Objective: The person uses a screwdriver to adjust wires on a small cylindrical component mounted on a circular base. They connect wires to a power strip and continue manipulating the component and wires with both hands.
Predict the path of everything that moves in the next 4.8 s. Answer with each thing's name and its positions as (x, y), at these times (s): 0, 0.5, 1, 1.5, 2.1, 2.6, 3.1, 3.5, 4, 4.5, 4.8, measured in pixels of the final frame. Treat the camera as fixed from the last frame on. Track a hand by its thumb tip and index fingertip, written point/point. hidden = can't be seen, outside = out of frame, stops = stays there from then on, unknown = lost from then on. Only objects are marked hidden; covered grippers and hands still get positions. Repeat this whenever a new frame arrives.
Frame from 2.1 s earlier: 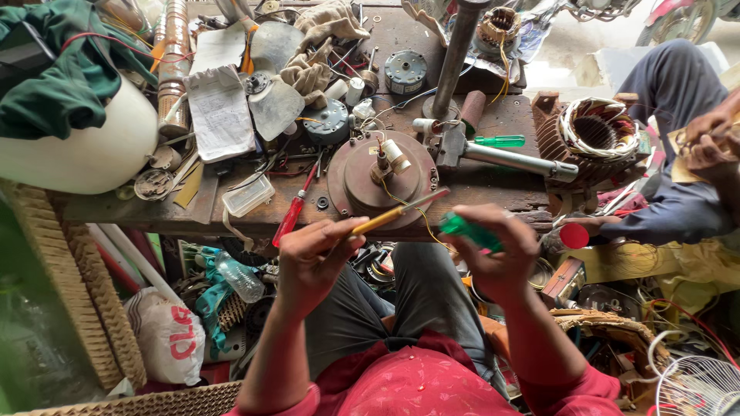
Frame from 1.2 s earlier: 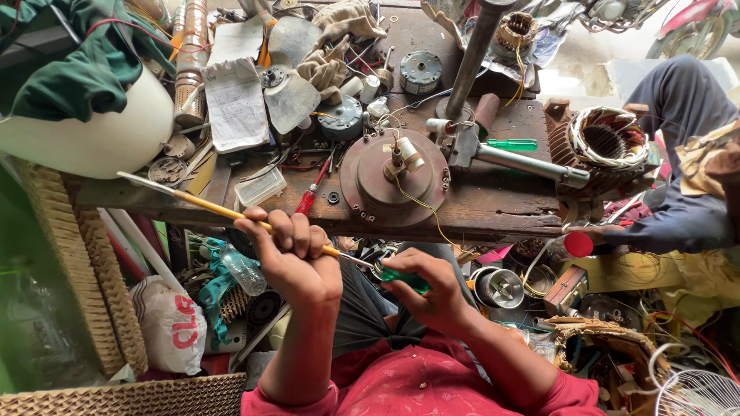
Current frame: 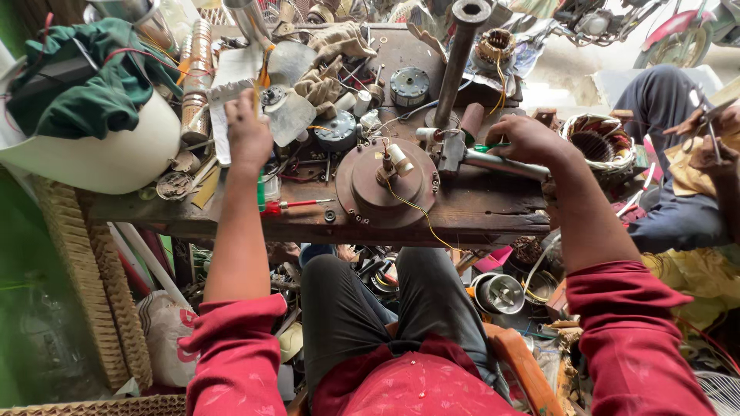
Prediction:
long yellow screwdriver shaft: (258, 125) (273, 126) stops
green handle of the long screwdriver: (261, 192) (277, 189) stops
short green-handled screwdriver: (483, 148) (501, 152) (437, 219) (428, 215) (432, 213) stops
left hand: (267, 120)/(255, 96) (384, 188)/(365, 166) (394, 187)/(383, 174) (395, 186)/(382, 177) (394, 186)/(380, 177) (392, 185)/(380, 177) (393, 186)/(381, 179) (392, 186)/(380, 179) (393, 186)/(380, 179) (396, 188)/(383, 166) (396, 188)/(384, 166)
right hand: (495, 153)/(491, 142) (499, 164)/(497, 146) (431, 225)/(434, 206) (429, 223)/(428, 207) (430, 214)/(445, 200) (426, 217)/(442, 206) (433, 211)/(444, 204) (431, 213)/(443, 204) (426, 212)/(436, 207) (431, 220)/(420, 201) (429, 218)/(427, 202)

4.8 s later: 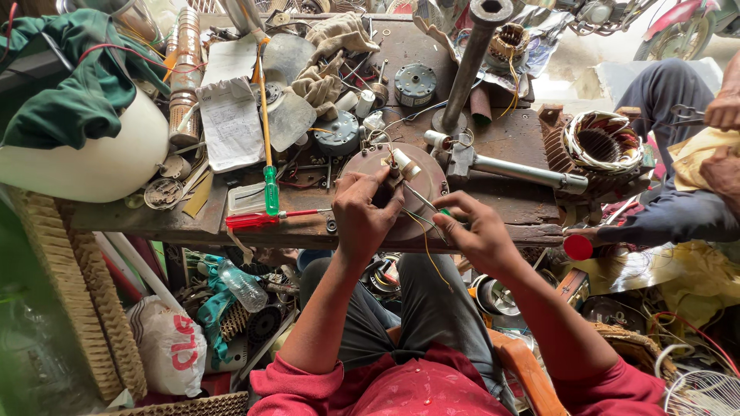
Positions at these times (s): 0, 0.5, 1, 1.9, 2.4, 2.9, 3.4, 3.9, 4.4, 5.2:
short green-handled screwdriver: (442, 211) (438, 209) (447, 206) (443, 216) (447, 217) (493, 202) (502, 201) stops
left hand: (400, 190)/(388, 167) (400, 190)/(388, 167) (401, 191)/(389, 168) (399, 191)/(386, 168) (401, 191)/(384, 169) (402, 188)/(383, 177) (393, 193)/(380, 180) (393, 192)/(383, 182) (398, 185)/(381, 173) (391, 190)/(377, 174)
right hand: (435, 221)/(432, 203) (442, 222)/(432, 206) (444, 219)/(436, 199) (439, 219)/(447, 194) (440, 227)/(445, 203) (486, 207)/(487, 193) (403, 195)/(412, 188) (401, 197)/(406, 190) (440, 131)/(440, 126) (389, 85)/(384, 81)

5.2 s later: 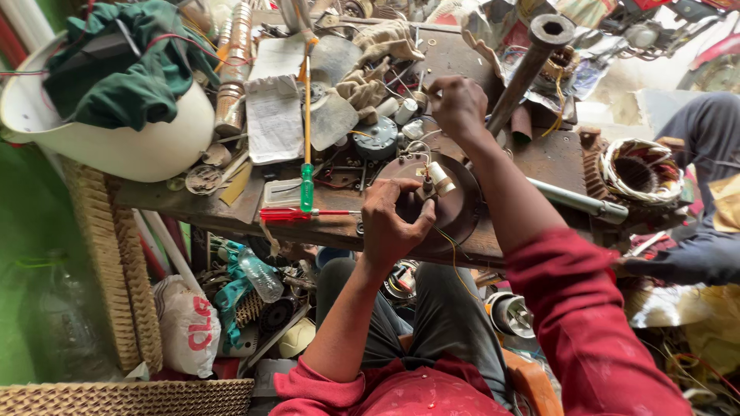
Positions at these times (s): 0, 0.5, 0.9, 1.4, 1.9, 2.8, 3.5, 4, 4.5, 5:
red-handled screwdriver: (298, 214) (298, 214) (298, 214) (298, 214) (298, 214) (298, 214) (315, 242) (504, 249) (508, 246) (501, 248)
left hand: (428, 203)/(417, 186) (430, 201)/(418, 189) (430, 201)/(420, 189) (432, 204)/(421, 189) (432, 204)/(419, 190) (326, 165)/(317, 161) (317, 249)/(297, 253) (441, 222)/(415, 181) (438, 203)/(429, 177) (437, 202)/(428, 180)
right hand: (431, 97)/(426, 92) (473, 182)/(464, 174) (450, 201)/(449, 194) (442, 201)/(447, 196) (440, 198)/(446, 184) (463, 213)/(473, 200) (405, 283)/(419, 267) (494, 256)/(506, 242) (502, 252)/(509, 241) (494, 254)/(505, 243)

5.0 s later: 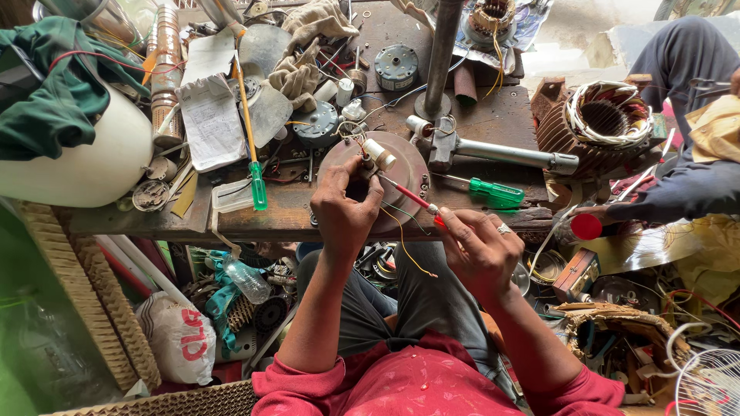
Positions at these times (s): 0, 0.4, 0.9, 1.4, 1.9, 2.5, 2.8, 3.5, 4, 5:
red-handled screwdriver: (437, 214) (437, 217) (430, 209) (436, 207) (426, 209) (426, 208) (421, 200) (421, 201) (430, 208) (419, 197)
right hand: (436, 221)/(442, 208) (434, 220)/(445, 208) (443, 220)/(447, 202) (437, 215)/(445, 200) (438, 223)/(421, 202) (442, 221)/(431, 200) (441, 217)/(433, 201) (433, 211)/(430, 192) (437, 200)/(431, 191) (437, 211)/(428, 196)

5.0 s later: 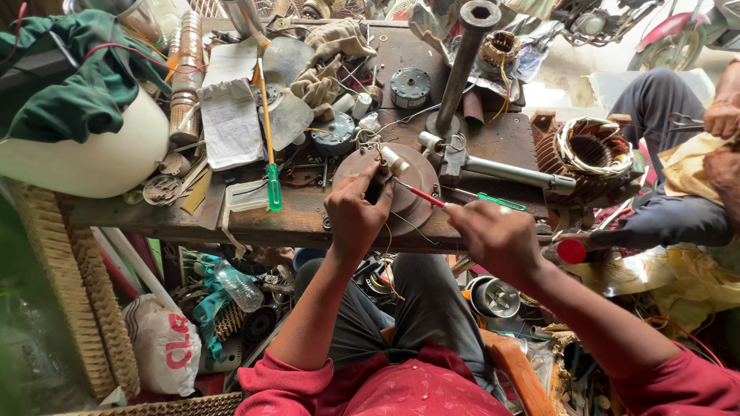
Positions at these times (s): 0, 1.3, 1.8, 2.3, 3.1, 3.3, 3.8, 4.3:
red-handled screwdriver: (447, 208) (449, 217) (449, 217) (453, 218) (456, 215) (451, 214) (458, 220) (456, 225)

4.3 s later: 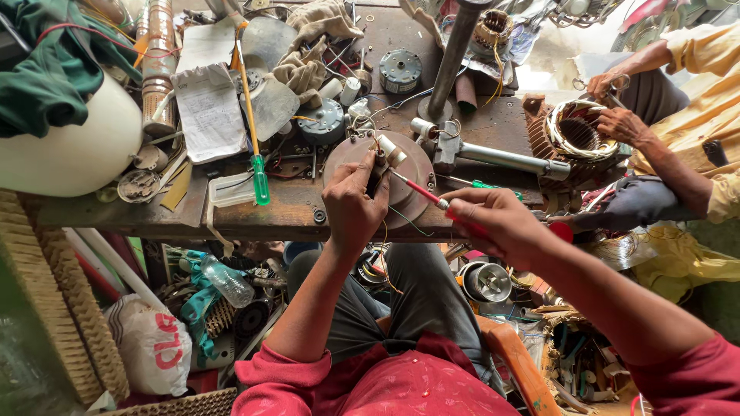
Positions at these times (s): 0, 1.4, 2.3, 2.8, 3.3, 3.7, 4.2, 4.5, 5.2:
red-handled screwdriver: (450, 210) (448, 198) (449, 202) (447, 197) (448, 203) (495, 212) (475, 202) (478, 194) (487, 203)
left hand: (387, 176)/(371, 148) (385, 173)/(369, 147) (382, 173)/(365, 147) (385, 173)/(368, 145) (383, 175)/(372, 148) (380, 184)/(379, 140) (395, 182)/(364, 150) (357, 165)/(326, 149) (357, 205)/(353, 199)
right hand: (452, 216)/(444, 204) (457, 212)/(437, 190) (450, 210)/(440, 193) (453, 214)/(439, 189) (445, 211)/(437, 194) (492, 228)/(496, 206) (475, 211)/(479, 191) (468, 203)/(469, 189) (416, 218)/(424, 199)

